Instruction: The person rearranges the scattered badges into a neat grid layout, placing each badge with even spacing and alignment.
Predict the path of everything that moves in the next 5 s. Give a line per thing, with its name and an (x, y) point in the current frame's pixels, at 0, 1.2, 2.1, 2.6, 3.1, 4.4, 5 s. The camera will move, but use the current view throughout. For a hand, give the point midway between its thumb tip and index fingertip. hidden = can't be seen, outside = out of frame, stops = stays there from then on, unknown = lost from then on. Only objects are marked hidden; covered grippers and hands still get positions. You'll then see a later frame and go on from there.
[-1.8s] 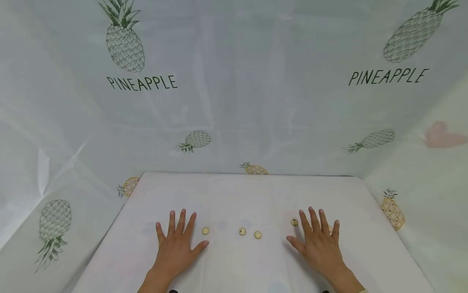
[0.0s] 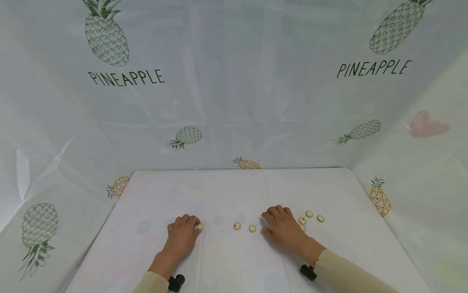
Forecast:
round cream badge: (252, 228) (255, 227) (255, 226) (258, 219) (259, 214) (270, 195) (264, 195)
right hand: (265, 226) (258, 229) (258, 229) (262, 221) (263, 217) (274, 199) (267, 198)

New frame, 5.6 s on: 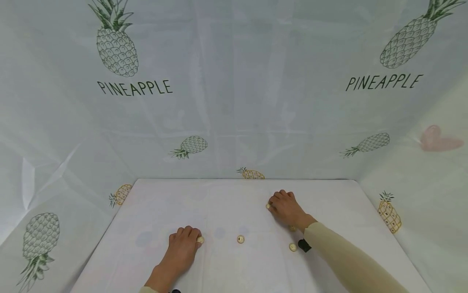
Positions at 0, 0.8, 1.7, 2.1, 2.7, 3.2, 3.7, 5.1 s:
round cream badge with dark mark: (241, 239) (241, 239) (243, 238) (243, 239) (243, 239) (246, 233) (256, 219) (254, 204)
right hand: (272, 209) (255, 225) (245, 243) (245, 243) (245, 243) (250, 236) (260, 221) (257, 207)

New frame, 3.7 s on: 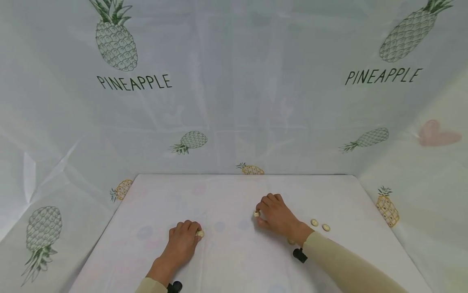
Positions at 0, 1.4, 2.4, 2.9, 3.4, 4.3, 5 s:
round cream badge with dark mark: (256, 214) (253, 200) stops
right hand: (260, 216) (257, 203) (261, 199) (284, 203) (294, 231) (294, 243) (293, 243)

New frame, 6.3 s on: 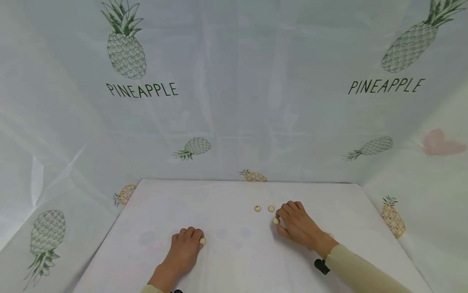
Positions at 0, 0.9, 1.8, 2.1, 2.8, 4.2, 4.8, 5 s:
round cream badge: (276, 221) (257, 207) (242, 207) stops
right hand: (280, 223) (261, 208) (245, 209) (245, 210) (256, 209) (300, 234) stops

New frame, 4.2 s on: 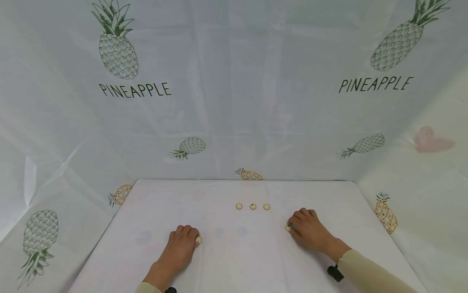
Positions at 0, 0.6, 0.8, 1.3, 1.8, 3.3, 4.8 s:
round cream badge with dark mark: (289, 228) (289, 229) (288, 228) (280, 218) (268, 217) stops
right hand: (293, 231) (291, 233) (292, 232) (285, 223) (273, 221) (272, 222) (295, 221)

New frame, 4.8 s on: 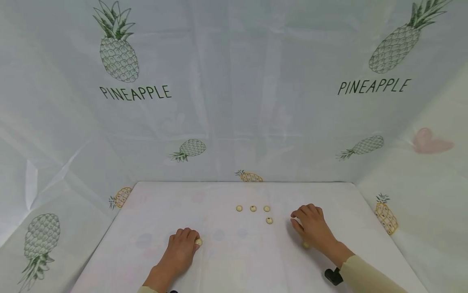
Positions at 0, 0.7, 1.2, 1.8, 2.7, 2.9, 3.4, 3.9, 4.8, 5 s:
round cream badge: (306, 244) (305, 243) (301, 240) (299, 242) (297, 244) (297, 244) (297, 243) (295, 242) (286, 232) (281, 229)
right hand: (296, 223) (310, 251) (307, 249) (305, 248) (300, 250) (301, 250) (301, 250) (299, 248) (290, 235) (287, 232)

